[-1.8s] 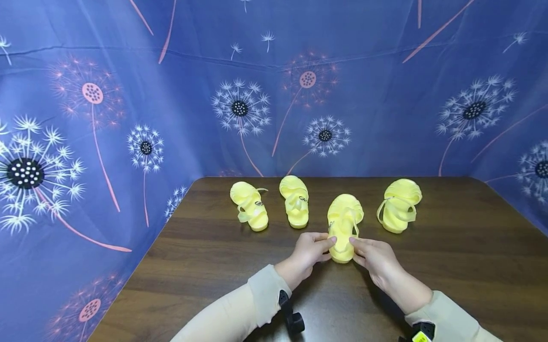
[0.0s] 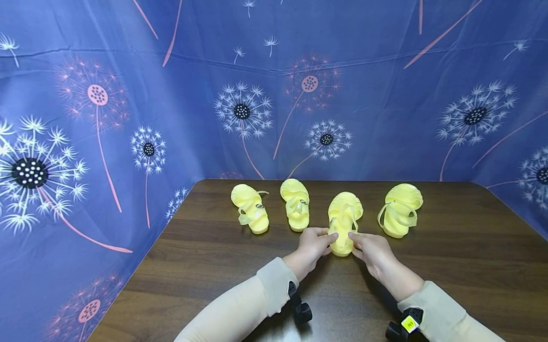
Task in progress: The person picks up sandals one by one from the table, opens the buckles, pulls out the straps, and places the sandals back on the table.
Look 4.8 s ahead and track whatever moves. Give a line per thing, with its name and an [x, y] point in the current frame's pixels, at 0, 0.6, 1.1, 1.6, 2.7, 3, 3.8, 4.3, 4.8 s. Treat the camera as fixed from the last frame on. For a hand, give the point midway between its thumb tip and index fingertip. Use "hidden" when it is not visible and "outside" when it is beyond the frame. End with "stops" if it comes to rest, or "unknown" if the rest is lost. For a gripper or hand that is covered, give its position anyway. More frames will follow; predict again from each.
yellow sandal: [343, 222] [344, 219] [343, 215] [341, 211] [339, 206] stops
left hand: [341, 235] [341, 231] [340, 226] [338, 222] [337, 216] [337, 215] [332, 206] [344, 198] [364, 199]
right hand: [358, 237] [358, 232] [357, 227] [356, 223] [355, 217] [354, 217] [362, 211] [383, 196] [420, 194]

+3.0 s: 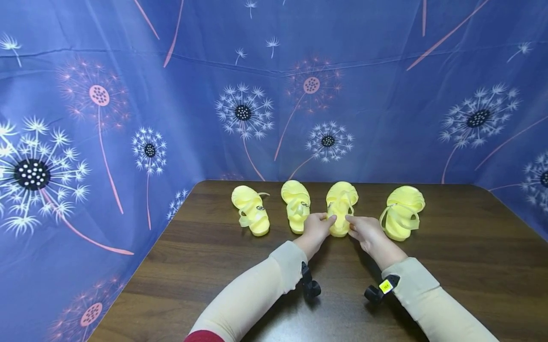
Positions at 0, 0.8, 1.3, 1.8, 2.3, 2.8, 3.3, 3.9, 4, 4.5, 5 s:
left hand: [338, 217] [334, 208] [345, 201] [366, 201] [379, 206] [389, 204] [390, 204] [393, 206] [394, 206] [397, 209] [399, 213]
right hand: [356, 219] [363, 214] [385, 198] [422, 197] [436, 207] [436, 210] [436, 212] [433, 212] [433, 212] [431, 214] [429, 216]

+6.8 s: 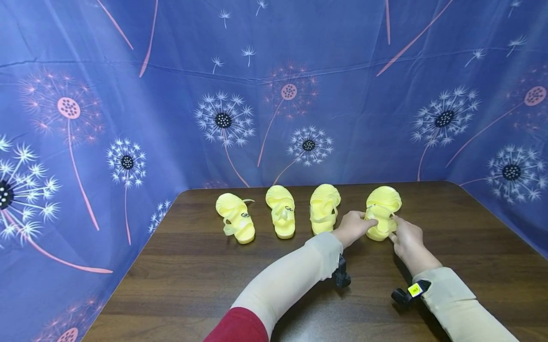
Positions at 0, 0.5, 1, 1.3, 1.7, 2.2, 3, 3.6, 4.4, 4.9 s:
yellow sandal: [381, 213] [380, 215] [377, 217] [377, 219] [377, 221] [377, 224] [375, 230] [374, 233] [374, 238] [373, 239]
left hand: [384, 223] [382, 226] [380, 227] [379, 229] [377, 231] [375, 234] [373, 239] [371, 243] [370, 249] [365, 243]
right hand: [405, 217] [402, 219] [400, 221] [398, 223] [398, 226] [397, 229] [396, 234] [396, 239] [394, 242] [382, 223]

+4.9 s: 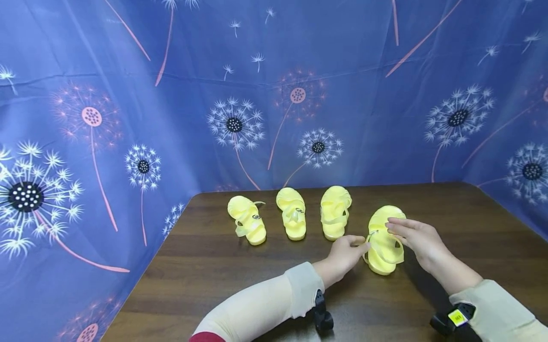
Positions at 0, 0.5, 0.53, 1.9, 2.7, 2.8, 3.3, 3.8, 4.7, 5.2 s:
right hand: [394, 225] [380, 236] stops

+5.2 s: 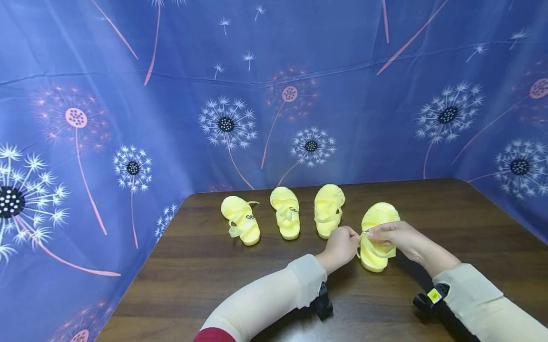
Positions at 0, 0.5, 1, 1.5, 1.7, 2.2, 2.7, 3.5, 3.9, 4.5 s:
left hand: [367, 241] [369, 236] [368, 244] [369, 236] [371, 235] [371, 231] [372, 223] [367, 203] [378, 224] [377, 234]

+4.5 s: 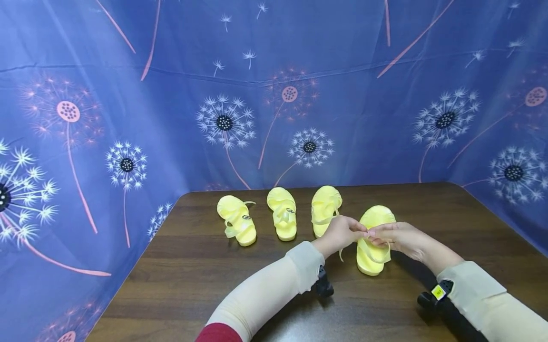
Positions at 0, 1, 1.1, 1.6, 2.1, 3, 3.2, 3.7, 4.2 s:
right hand: [376, 236] [382, 237] [382, 237] [380, 237] [385, 234] [391, 231] [387, 232] [378, 235] [378, 234]

